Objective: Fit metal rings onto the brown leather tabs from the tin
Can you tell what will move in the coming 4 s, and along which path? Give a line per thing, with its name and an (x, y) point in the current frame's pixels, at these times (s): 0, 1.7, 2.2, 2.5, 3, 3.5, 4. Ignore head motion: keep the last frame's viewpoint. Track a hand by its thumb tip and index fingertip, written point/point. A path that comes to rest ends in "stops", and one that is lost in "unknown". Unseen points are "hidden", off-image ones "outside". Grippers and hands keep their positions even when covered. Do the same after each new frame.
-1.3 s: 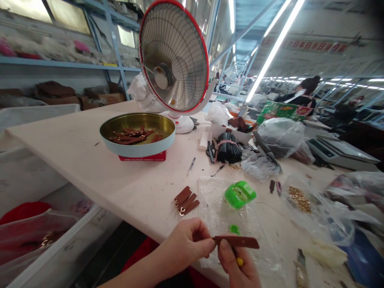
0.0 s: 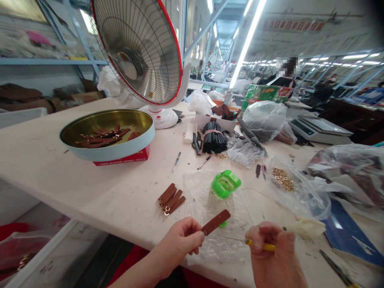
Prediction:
yellow-handled awl: (259, 245) hidden hidden hidden (213, 263) (210, 260) (211, 259)
brown leather tab: hidden (103, 132) (137, 169) (160, 189) (212, 238) stops
left hand: (204, 237)/(199, 238) (109, 138)/(110, 141) (120, 166)/(131, 167) (163, 239)/(170, 233) (181, 260)/(178, 267) (189, 271)/(179, 257) (188, 250)/(186, 250)

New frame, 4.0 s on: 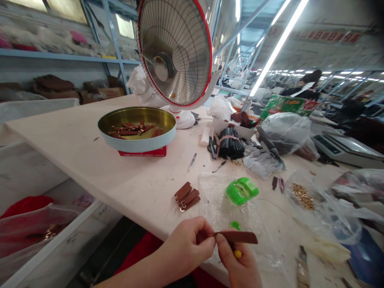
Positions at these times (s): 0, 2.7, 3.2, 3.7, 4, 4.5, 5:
yellow-handled awl: (238, 254) hidden hidden (217, 228) (244, 249) (243, 258) (239, 246)
brown leather tab: hidden hidden hidden (206, 211) (238, 223) (240, 230) (231, 222)
left hand: (214, 243)/(211, 243) (135, 129)/(135, 133) unknown

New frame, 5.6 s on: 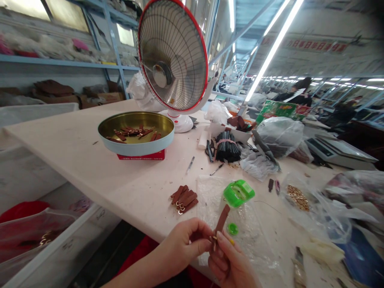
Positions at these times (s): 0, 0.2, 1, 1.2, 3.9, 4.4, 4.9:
yellow-handled awl: (231, 242) (230, 245) (236, 257) (235, 252) hidden hidden (228, 240)
brown leather tab: (221, 221) (219, 220) (233, 235) (228, 231) hidden hidden hidden
brown leather tab: hidden hidden hidden hidden hidden (151, 123) (226, 223)
left hand: (213, 244)/(210, 240) (217, 249)/(207, 245) (220, 246)/(208, 246) (218, 243)/(209, 243) (142, 146)/(143, 150) (150, 131)/(146, 133) (207, 239)/(199, 240)
right hand: (218, 234)/(218, 244) (217, 235)/(214, 237) (219, 239)/(216, 244) (221, 233)/(220, 252) unknown

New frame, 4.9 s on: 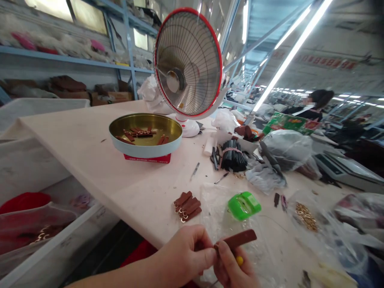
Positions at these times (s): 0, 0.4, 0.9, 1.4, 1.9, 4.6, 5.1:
yellow-handled awl: (239, 260) (248, 269) (247, 279) (246, 275) (245, 272) hidden hidden
brown leather tab: (237, 240) (244, 246) (243, 253) (249, 258) (234, 248) hidden hidden
brown leather tab: (163, 140) (163, 140) (163, 140) (163, 140) (163, 140) (164, 138) (155, 131)
left hand: (217, 256)/(208, 255) (221, 274)/(222, 278) (227, 274)/(214, 267) (228, 272)/(216, 267) (224, 262)/(216, 262) (167, 142)/(164, 141) (160, 131)/(157, 131)
right hand: (223, 241)/(219, 250) (230, 253)/(225, 258) (232, 259)/(227, 255) unknown

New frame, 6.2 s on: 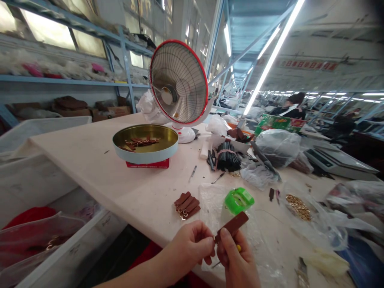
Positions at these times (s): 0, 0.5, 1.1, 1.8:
brown leather tab: (232, 226) (233, 224) (231, 227) (220, 222)
left hand: (214, 243)/(210, 242) (214, 247)/(216, 250) (217, 239)/(207, 241) (210, 231)/(207, 234)
right hand: (223, 231)/(220, 236) (218, 232)/(215, 235) (218, 233)/(214, 235) (252, 229)/(239, 233)

